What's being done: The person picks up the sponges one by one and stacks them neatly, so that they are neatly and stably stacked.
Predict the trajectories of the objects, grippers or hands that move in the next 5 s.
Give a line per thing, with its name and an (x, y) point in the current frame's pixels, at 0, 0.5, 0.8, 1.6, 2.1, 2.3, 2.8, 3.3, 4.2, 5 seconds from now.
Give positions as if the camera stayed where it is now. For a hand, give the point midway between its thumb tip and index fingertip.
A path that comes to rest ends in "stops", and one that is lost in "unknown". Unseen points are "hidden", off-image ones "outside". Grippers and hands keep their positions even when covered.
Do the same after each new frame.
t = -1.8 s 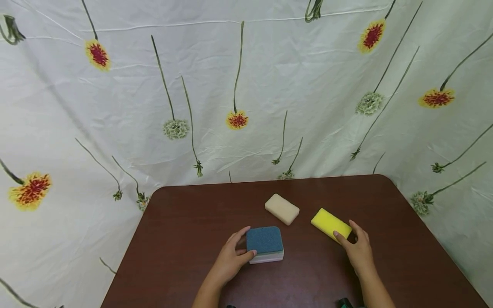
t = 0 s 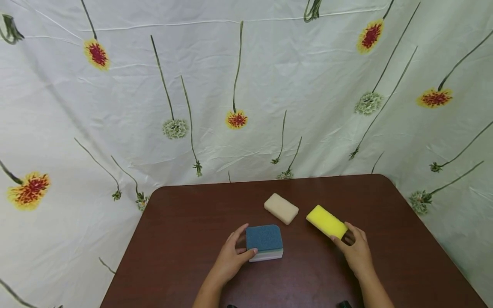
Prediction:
yellow sponge: (327, 223) (318, 221) (314, 220) (296, 220) (282, 226) (277, 228) (269, 234) (266, 236) stops
right hand: (328, 228) (320, 226) (315, 225) (298, 226) (286, 228) (282, 229) (274, 232) stops

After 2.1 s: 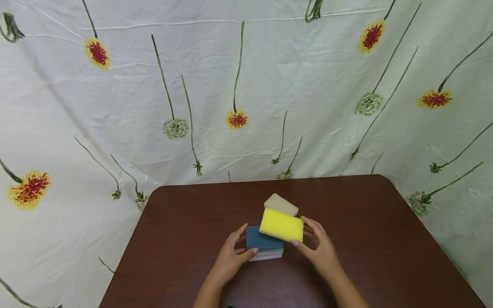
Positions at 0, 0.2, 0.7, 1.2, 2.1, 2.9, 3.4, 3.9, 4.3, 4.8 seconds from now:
yellow sponge: (282, 226) (278, 228) (269, 234) stops
right hand: (286, 228) (282, 229) (274, 232) (270, 233) (270, 233) (270, 231) (283, 218) (284, 214) stops

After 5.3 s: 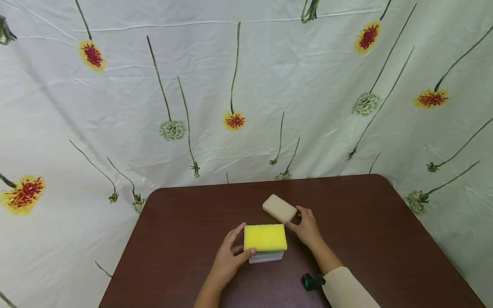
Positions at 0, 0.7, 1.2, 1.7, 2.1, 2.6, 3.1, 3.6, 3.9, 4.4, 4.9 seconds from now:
beige sponge: (280, 210) (279, 210) (281, 210) (284, 207) (284, 205) (283, 204) (278, 209) (271, 217) (268, 222) (267, 230) (267, 232)
right hand: (281, 213) (281, 215) (282, 215) (286, 211) (286, 209) (286, 209) (281, 212) (276, 218) (273, 222) (272, 227) (272, 229)

